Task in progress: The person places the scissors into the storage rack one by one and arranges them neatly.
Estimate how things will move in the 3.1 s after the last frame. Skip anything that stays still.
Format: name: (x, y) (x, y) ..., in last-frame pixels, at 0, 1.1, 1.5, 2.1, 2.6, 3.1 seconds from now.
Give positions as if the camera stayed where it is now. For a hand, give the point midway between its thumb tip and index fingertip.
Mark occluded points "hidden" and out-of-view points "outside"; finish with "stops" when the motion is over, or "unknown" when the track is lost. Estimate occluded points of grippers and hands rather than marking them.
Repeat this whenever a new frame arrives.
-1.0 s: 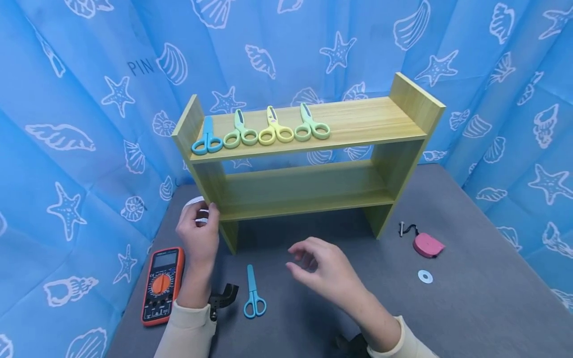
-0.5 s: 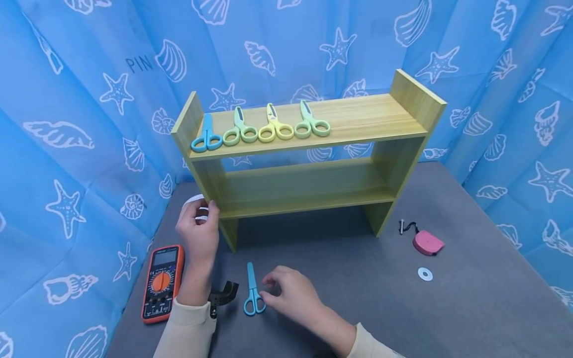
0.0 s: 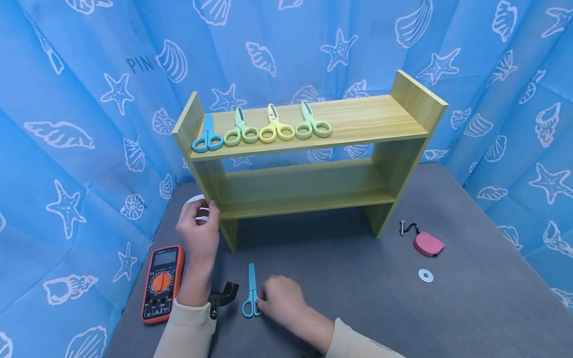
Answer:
light blue scissors with blade cover: (252, 293) (291, 286) (320, 263) (375, 206) (384, 122) (349, 113)
right hand: (264, 304) (309, 297) (338, 274) (393, 218) (405, 131) (367, 113)

